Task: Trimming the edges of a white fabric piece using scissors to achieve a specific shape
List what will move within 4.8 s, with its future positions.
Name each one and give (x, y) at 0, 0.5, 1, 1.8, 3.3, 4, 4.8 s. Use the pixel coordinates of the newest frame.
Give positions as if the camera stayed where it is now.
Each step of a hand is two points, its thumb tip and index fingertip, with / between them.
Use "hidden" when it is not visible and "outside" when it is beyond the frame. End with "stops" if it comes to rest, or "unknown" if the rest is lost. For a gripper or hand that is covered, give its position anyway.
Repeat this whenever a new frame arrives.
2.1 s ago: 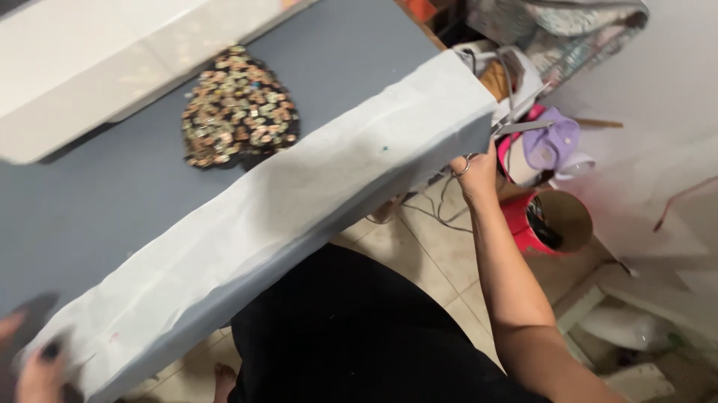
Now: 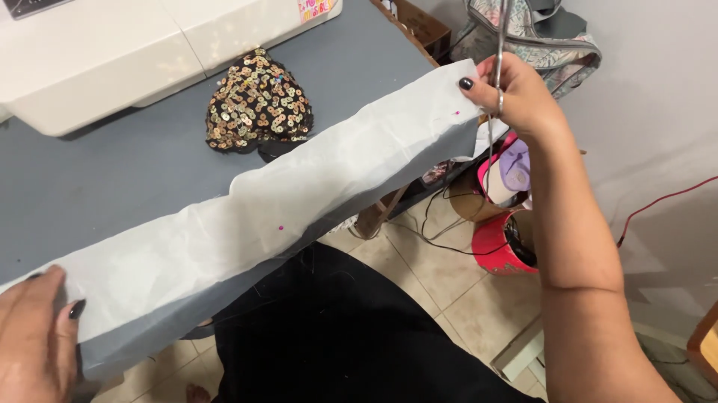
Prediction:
white fabric strip: (269, 207) (195, 255) (161, 267) (208, 241) (223, 246) stops
metal scissors: (499, 73) (473, 77) (431, 112) (462, 161) (415, 256) (414, 260) (414, 266)
right hand: (463, 85)/(480, 76) (421, 118)/(441, 107) (393, 157)/(410, 146) (418, 198)/(430, 194) (404, 321)/(405, 288) (403, 314)/(411, 295) (403, 322)/(413, 301)

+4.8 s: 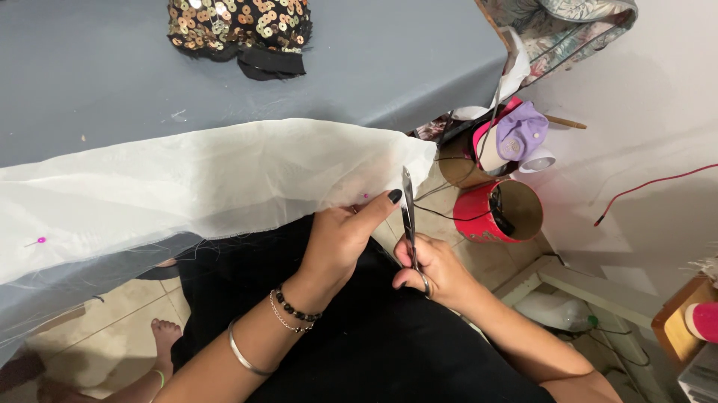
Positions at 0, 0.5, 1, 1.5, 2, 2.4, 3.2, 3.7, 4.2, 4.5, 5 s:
white fabric strip: (196, 185) (193, 189) (192, 193) (183, 196) (181, 201) (175, 200) (144, 201) (151, 210) (152, 216) stops
metal scissors: (411, 227) (405, 223) (407, 226) (408, 230) (403, 230) (407, 228) (411, 236) (410, 241) (403, 244) stops
left hand: (400, 195)/(402, 179) (396, 208)/(390, 214) (392, 216)/(381, 232) (388, 233)/(366, 257) (378, 261)/(353, 279) (366, 272)/(348, 242) (326, 242)/(316, 223) (328, 251)/(296, 205) (315, 252)/(294, 200) (327, 266)/(304, 204) (321, 267)/(301, 208)
right hand: (394, 284)/(404, 263) (395, 294)/(399, 262) (396, 290)/(406, 265) (409, 304)/(413, 273) (402, 302)/(406, 271) (406, 298)/(414, 271) (397, 293)/(416, 279) (402, 299)/(414, 275) (416, 309)/(408, 278) (412, 315)/(401, 275) (409, 309)/(406, 273)

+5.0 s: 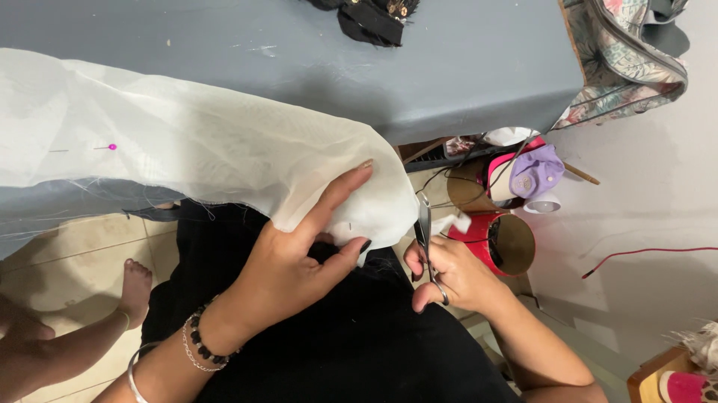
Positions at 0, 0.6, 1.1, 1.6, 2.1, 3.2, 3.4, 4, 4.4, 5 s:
white fabric strip: (219, 143) (212, 143) (200, 144) (187, 146) (176, 142) (173, 145) (170, 146) (176, 146) (177, 154) (173, 159)
metal scissors: (425, 244) (428, 245) (430, 250) (423, 251) (428, 247) (421, 246) (421, 248) (429, 248) (418, 252) (409, 254)
left hand: (363, 240)/(365, 174) (354, 240)/(364, 174) (336, 255)/(359, 185) (321, 265)/(354, 193) (309, 270)/(347, 197) (302, 265)/(343, 216) (295, 266)/(338, 217) (296, 269)/(339, 221) (300, 279)/(345, 226) (299, 285)/(356, 235)
right hand: (419, 307)/(419, 272) (419, 304)/(432, 277) (428, 310)/(441, 281) (429, 310)/(434, 274) (441, 303)/(451, 271) (454, 303)/(454, 263) (452, 303)/(454, 263) (460, 296)/(467, 260) (452, 303)/(455, 258) (451, 301)/(447, 256)

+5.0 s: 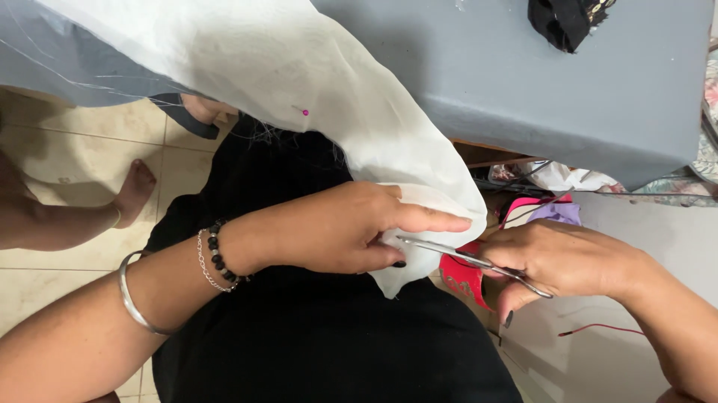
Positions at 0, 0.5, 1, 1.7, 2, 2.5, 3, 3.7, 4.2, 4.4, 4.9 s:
white fabric strip: (325, 84) (324, 86) (299, 73) (331, 164) (319, 159) (406, 158) (407, 169) (412, 203) (371, 209) (343, 176) (361, 178)
metal scissors: (469, 260) (468, 261) (527, 252) (571, 239) (529, 221) (589, 212) (591, 218) (623, 235) (597, 234) (516, 211) (501, 221)
left hand: (393, 253)/(476, 226) (392, 253)/(474, 223) (431, 227)/(474, 162) (453, 209)/(459, 161) (416, 193)/(414, 150) (394, 199)/(405, 170) (310, 158)/(319, 150) (257, 186)/(262, 177) (194, 153)/(198, 151) (224, 121)/(209, 136) (321, 201)/(329, 212)
right hand: (497, 318)/(509, 275) (497, 313)/(513, 277) (505, 315)/(487, 261) (473, 247)/(497, 242) (449, 238)/(469, 228) (521, 221)/(531, 207) (532, 236)/(524, 212) (564, 242)/(579, 227) (523, 250)/(540, 233) (451, 223)/(466, 218) (438, 231)/(452, 227)

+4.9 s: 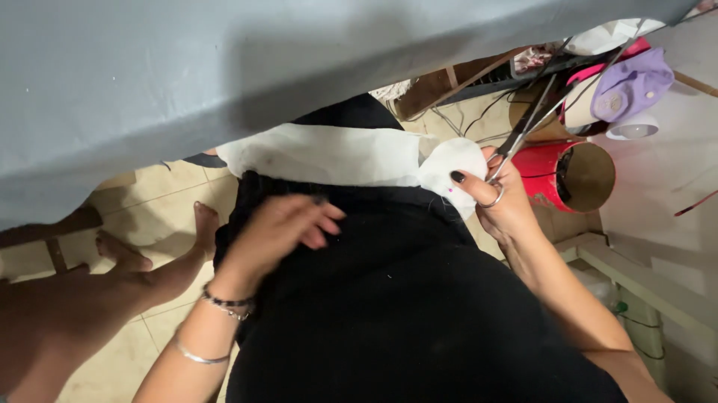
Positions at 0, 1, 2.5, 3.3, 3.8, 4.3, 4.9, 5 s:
white fabric strip: (348, 154) (337, 153) (327, 150) (325, 149) stops
metal scissors: (518, 134) (462, 114) (454, 208) (430, 194) (428, 189) (431, 187) (428, 183) (427, 180)
left hand: (311, 199)/(326, 205) (372, 149)/(370, 162) (389, 164)/(380, 177) (394, 165)/(379, 169) (396, 162)/(378, 158) (397, 165)/(379, 153) (395, 169)/(382, 156) (394, 171)/(381, 158)
right hand: (449, 174)/(465, 162) (407, 149)/(427, 135) (469, 248)/(470, 243) (433, 239)/(445, 227) (426, 236)/(444, 228) (429, 231)/(445, 228) (429, 231)/(443, 224) (426, 229)/(440, 219)

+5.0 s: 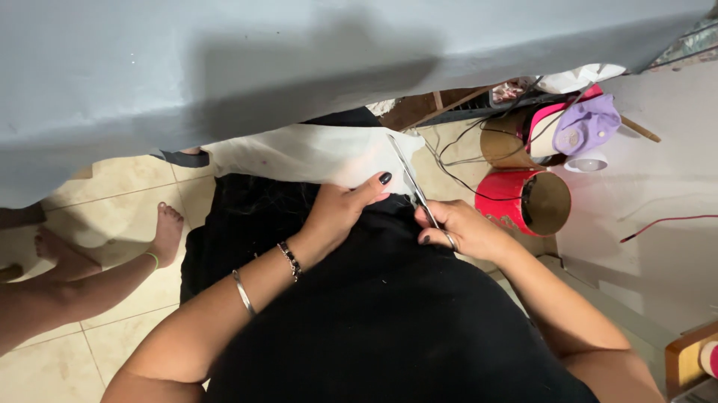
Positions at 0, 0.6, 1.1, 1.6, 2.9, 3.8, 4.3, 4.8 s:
white fabric strip: (314, 154) (310, 154) (311, 155) (310, 156) (305, 174) (289, 189) stops
metal scissors: (418, 191) (418, 191) (419, 193) (419, 193) (441, 208) (438, 223) (434, 218) (442, 215)
left hand: (388, 181)/(373, 167) (390, 184)/(374, 165) (382, 186)/(372, 167) (386, 182)/(376, 159) (370, 216)/(369, 181) (371, 236)/(379, 193) (367, 238)/(373, 203) (354, 240)/(357, 211)
right hand: (416, 239)/(428, 230) (417, 239)/(431, 230) (416, 239)/(426, 229) (415, 241)/(427, 229) (455, 265)/(469, 246) (479, 290)/(470, 256) (466, 283)/(468, 250) (475, 279)/(481, 247)

